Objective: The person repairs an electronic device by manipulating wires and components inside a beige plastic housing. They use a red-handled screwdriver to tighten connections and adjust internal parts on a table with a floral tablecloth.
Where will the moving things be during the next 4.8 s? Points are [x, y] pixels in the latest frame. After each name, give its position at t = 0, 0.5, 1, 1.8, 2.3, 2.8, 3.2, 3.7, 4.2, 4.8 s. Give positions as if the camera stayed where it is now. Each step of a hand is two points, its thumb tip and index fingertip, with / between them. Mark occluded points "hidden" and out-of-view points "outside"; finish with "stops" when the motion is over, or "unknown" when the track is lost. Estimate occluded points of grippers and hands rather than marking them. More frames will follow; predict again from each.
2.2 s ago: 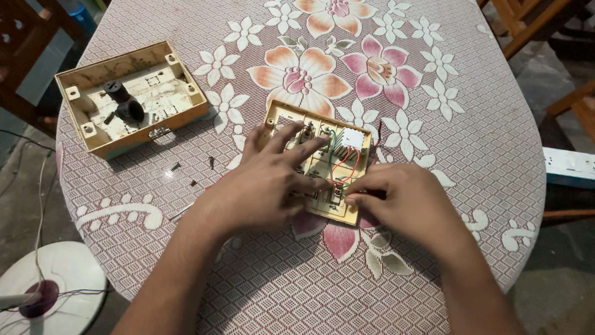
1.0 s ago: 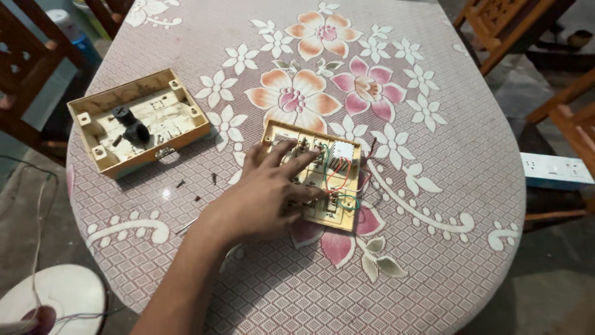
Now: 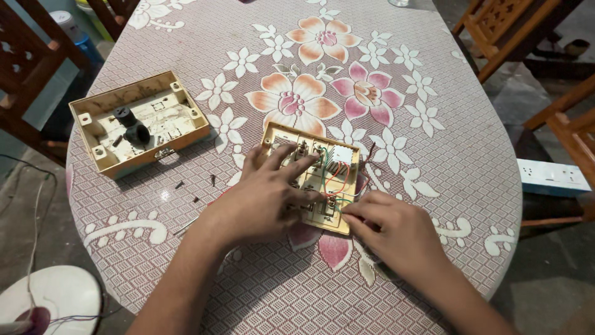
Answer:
left hand: [302, 226]/[326, 201] [303, 228]/[327, 200] [301, 222]/[325, 199] [181, 202]/[195, 183] [237, 198]/[248, 185] [328, 199]/[330, 197] [330, 205]/[333, 199] [332, 218]/[335, 200] [330, 215]/[335, 196] [323, 216]/[322, 178]
right hand: [345, 222]/[347, 212] [344, 219]/[348, 210] [344, 221]/[347, 207] [356, 205]/[357, 205] [359, 204]/[359, 204] [360, 204]/[361, 198] [360, 206]/[362, 198] [358, 211]/[357, 199] [352, 218]/[348, 205] [349, 220]/[344, 206]

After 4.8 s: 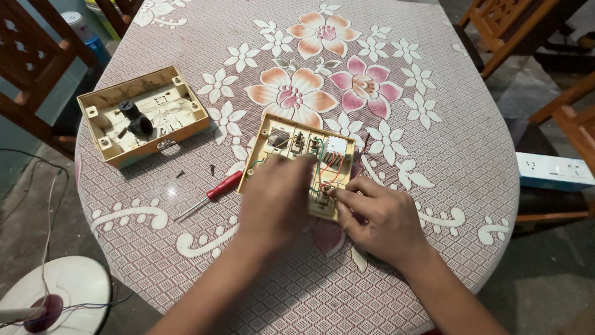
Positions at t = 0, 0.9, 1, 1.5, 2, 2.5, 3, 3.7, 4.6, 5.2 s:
left hand: [314, 203]/[311, 165] [231, 137]/[230, 134] [233, 139]/[232, 137] [233, 138]/[232, 136] [260, 150]/[260, 143] [303, 218]/[309, 194] [306, 218]/[303, 201] [292, 188]/[294, 174] [280, 165]/[275, 160] [254, 146]/[253, 143]
right hand: [339, 207]/[335, 194] [322, 202]/[328, 195] [321, 201]/[324, 194] [338, 193]/[335, 181] [334, 197]/[327, 183] [336, 201]/[336, 186] [332, 201]/[332, 188] [331, 200]/[331, 188] [324, 202]/[327, 194] [326, 199]/[328, 192]

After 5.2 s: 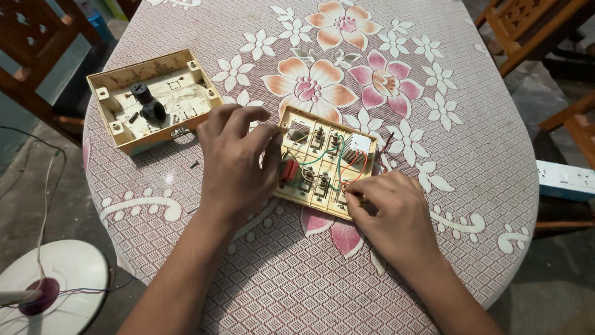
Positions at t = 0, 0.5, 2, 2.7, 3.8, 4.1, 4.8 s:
left hand: [277, 141]/[276, 137] [278, 139]/[277, 136] [275, 139]/[272, 136] [275, 138]/[273, 135] [273, 140]/[274, 135] [276, 139]/[275, 131] [311, 329]/[318, 294]

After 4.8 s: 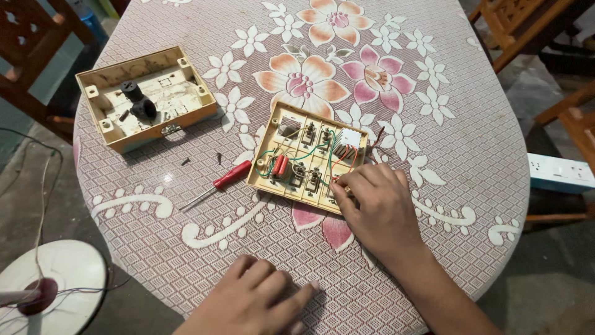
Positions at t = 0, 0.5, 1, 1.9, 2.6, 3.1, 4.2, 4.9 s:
left hand: [302, 324]/[309, 289] [326, 327]/[338, 284] [290, 233]/[303, 208] [236, 151]/[239, 133] [238, 151]/[241, 133] [237, 150]/[242, 135] [243, 152]/[248, 136] [255, 159]/[264, 141]

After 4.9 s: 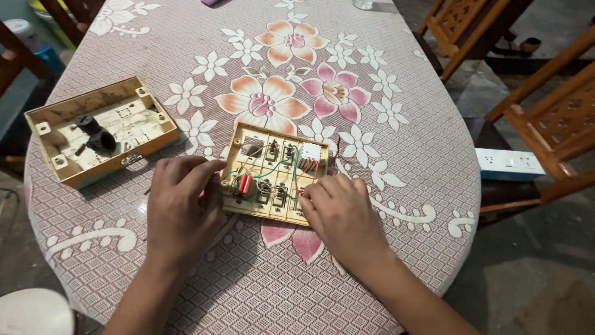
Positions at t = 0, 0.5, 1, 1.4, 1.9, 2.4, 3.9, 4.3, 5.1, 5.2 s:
red-handled screwdriver: [183, 212] [183, 212] [183, 212] [196, 199] [173, 178] [185, 184] [312, 186] [289, 191] [257, 169] [256, 165]
left hand: [215, 183]/[222, 164] [205, 178]/[211, 162] [196, 179]/[197, 168] [206, 199]/[211, 182] [190, 173]/[184, 157] [181, 165]/[161, 138] [244, 147]/[243, 134] [289, 200]/[296, 173] [277, 176]/[275, 154] [277, 172]/[273, 152]
right hand: [301, 205]/[309, 198] [300, 206]/[308, 198] [303, 204]/[311, 198] [315, 210]/[321, 199] [315, 212]/[320, 204] [317, 202]/[324, 195] [317, 191]/[329, 152] [307, 202]/[317, 168] [517, 260]/[530, 258] [521, 264]/[533, 262]

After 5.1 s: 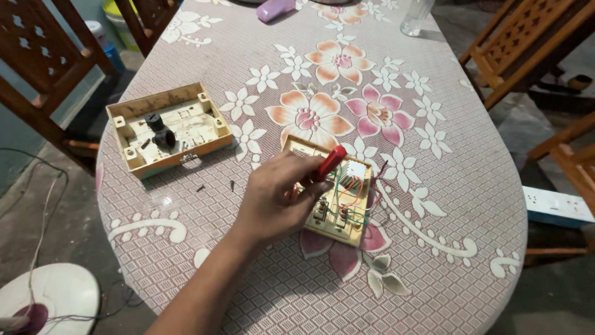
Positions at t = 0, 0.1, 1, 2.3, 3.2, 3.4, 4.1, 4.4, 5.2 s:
red-handled screwdriver: [318, 177] [315, 173] [348, 193] [362, 196] [364, 194] [359, 199] [363, 188] [355, 194] [361, 195]
left hand: [328, 185]/[329, 163] [327, 181]/[327, 162] [348, 214]/[349, 188] [295, 156]/[296, 150] [299, 155]/[298, 152] [321, 170]/[320, 159] [351, 207]/[361, 169] [352, 207]/[352, 162] [274, 152]/[268, 131]
right hand: [559, 303]/[573, 303] [563, 308]/[577, 307] [352, 199]/[350, 165] [369, 196]/[371, 179] [359, 201]/[370, 189] [347, 205]/[363, 197] [353, 188]/[374, 182] [367, 200]/[366, 166] [361, 199]/[353, 176]

